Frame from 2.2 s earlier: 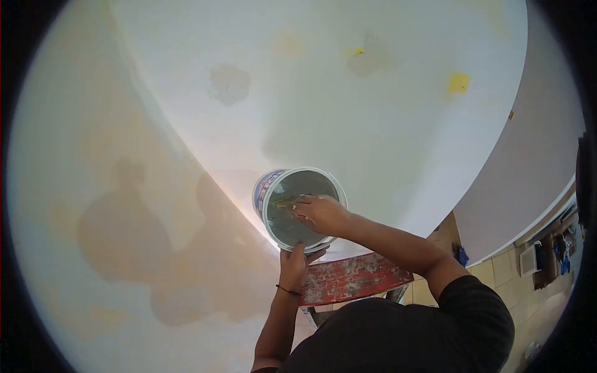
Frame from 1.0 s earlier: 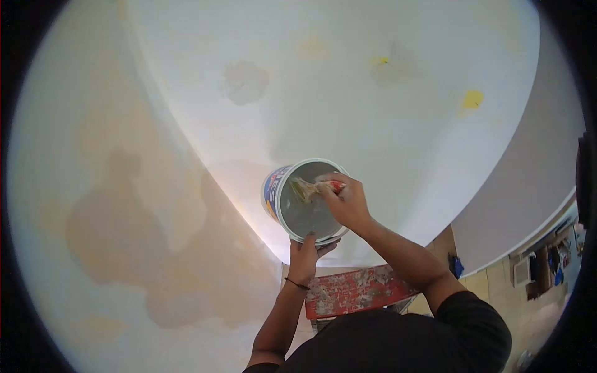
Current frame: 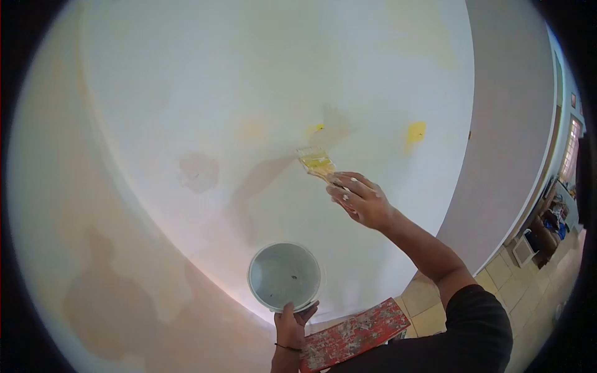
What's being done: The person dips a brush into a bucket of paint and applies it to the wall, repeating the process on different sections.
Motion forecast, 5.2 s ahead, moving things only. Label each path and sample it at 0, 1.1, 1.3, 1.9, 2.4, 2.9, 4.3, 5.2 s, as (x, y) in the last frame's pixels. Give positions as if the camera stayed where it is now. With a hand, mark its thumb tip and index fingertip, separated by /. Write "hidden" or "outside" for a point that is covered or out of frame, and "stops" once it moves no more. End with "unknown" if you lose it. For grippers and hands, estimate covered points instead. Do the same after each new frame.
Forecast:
white plastic paint bucket: (285, 277) (293, 276) (295, 276) (298, 278) (302, 279) stops
paintbrush with red-tipped handle: (322, 168) (310, 113) (313, 161) (331, 155) (359, 144) (334, 118) (351, 112) (346, 119)
right hand: (337, 199)/(332, 189) (324, 145)/(317, 134) (328, 188)/(319, 180) (350, 159)/(347, 155) (359, 163)/(361, 157) (351, 120)/(348, 118) (365, 147)/(359, 140) (358, 151)/(354, 143)

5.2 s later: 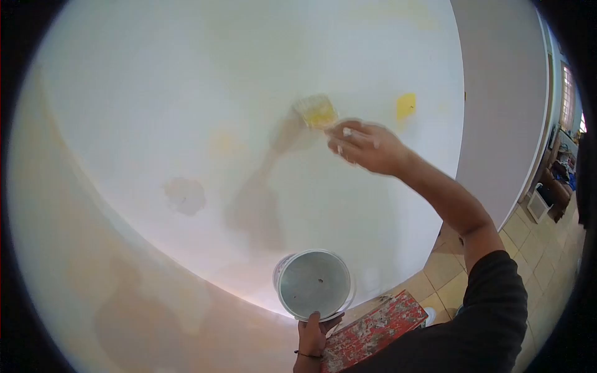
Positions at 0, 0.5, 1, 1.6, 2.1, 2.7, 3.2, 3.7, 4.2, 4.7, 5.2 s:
paintbrush with red-tipped handle: (323, 118) (318, 161) (350, 135) (323, 148) (324, 115) (346, 113) (260, 148) (335, 111) (329, 120) (331, 145) (327, 112)
right hand: (343, 151)/(337, 144) (334, 161)/(331, 156) (353, 160)/(354, 152) (337, 162)/(338, 157) (341, 119)/(340, 111) (354, 121)/(357, 114) (263, 177)/(260, 169) (334, 135)/(336, 130) (333, 132)/(338, 130) (346, 181)/(339, 175) (340, 126)/(335, 121)

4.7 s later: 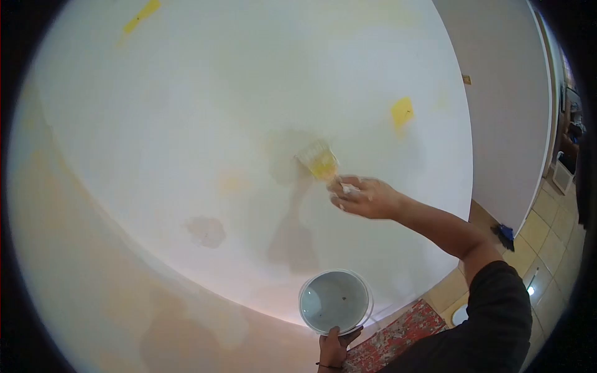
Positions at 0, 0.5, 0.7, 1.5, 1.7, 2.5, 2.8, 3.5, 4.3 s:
paintbrush with red-tipped handle: (325, 169) (307, 141) (296, 122) (318, 180) (365, 149) (335, 168) (313, 168) (301, 197) (447, 129)
right hand: (346, 201)/(336, 197) (323, 153)/(317, 148) (323, 148)/(311, 143) (334, 185)/(333, 177) (373, 156)/(373, 151) (345, 177)/(346, 172) (328, 195)/(325, 192) (323, 216)/(312, 213) (451, 143)/(452, 137)

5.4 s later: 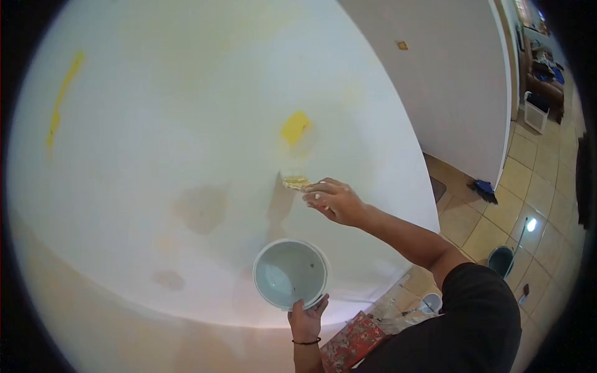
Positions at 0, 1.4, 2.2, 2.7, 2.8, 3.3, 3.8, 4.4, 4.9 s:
white plastic paint bucket: (291, 274) (304, 277) (306, 278) (312, 280) stops
paintbrush with red-tipped handle: (300, 185) (294, 289) (310, 274) (340, 248) (343, 211) (327, 122) (319, 145) (324, 122) (299, 106)
left hand: (300, 299)/(305, 289) (313, 306)/(313, 293) (315, 303)/(312, 293) (315, 305)/(321, 294) (315, 305)/(321, 294) (316, 307)/(323, 297) stops
right hand: (313, 203)/(310, 197) (302, 291)/(297, 287) (332, 250)/(327, 252) (369, 227)/(358, 234) (378, 200)/(365, 200) (334, 147)/(333, 131) (332, 152)/(328, 145) (349, 144)/(338, 138) (322, 111)/(311, 103)

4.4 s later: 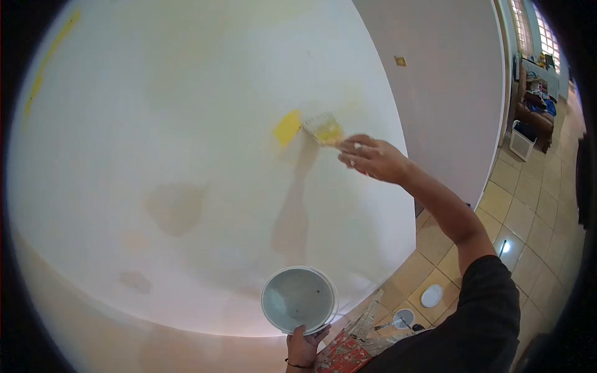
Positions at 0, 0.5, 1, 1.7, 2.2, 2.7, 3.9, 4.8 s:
paintbrush with red-tipped handle: (331, 136) (311, 117) (339, 153) (334, 140) (286, 150) (303, 154) (323, 159) (309, 127)
right hand: (354, 163)/(345, 155) (336, 126)/(325, 114) (356, 173)/(349, 166) (338, 163)/(338, 154) (310, 183)/(301, 177) (323, 163)/(319, 156) (330, 180)/(331, 174) (319, 148)/(322, 147)

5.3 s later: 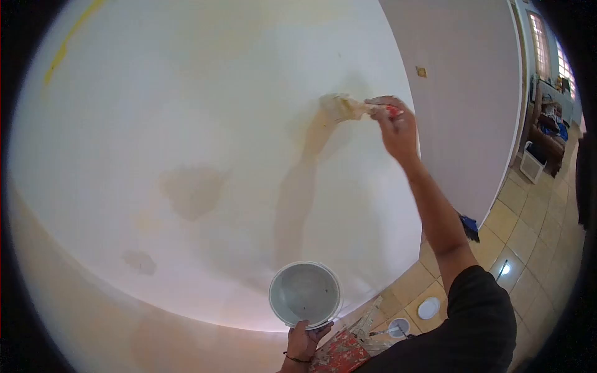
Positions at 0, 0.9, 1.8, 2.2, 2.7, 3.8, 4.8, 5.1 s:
paintbrush with red-tipped handle: (357, 109) (339, 114) (338, 146) (366, 145) (375, 139) (309, 160) (334, 106) (353, 166)
left hand: (306, 321)/(312, 311) (306, 320)/(314, 311) (320, 327)/(318, 316) (316, 321)/(320, 319) (318, 322)/(318, 320) (314, 317)/(320, 313) stops
right hand: (372, 110)/(370, 107) (362, 114)/(363, 112) (350, 181)/(346, 177) (363, 170)/(363, 163) (383, 142)/(383, 138) (321, 184)/(320, 180) (361, 128)/(355, 125) (370, 179)/(365, 173)

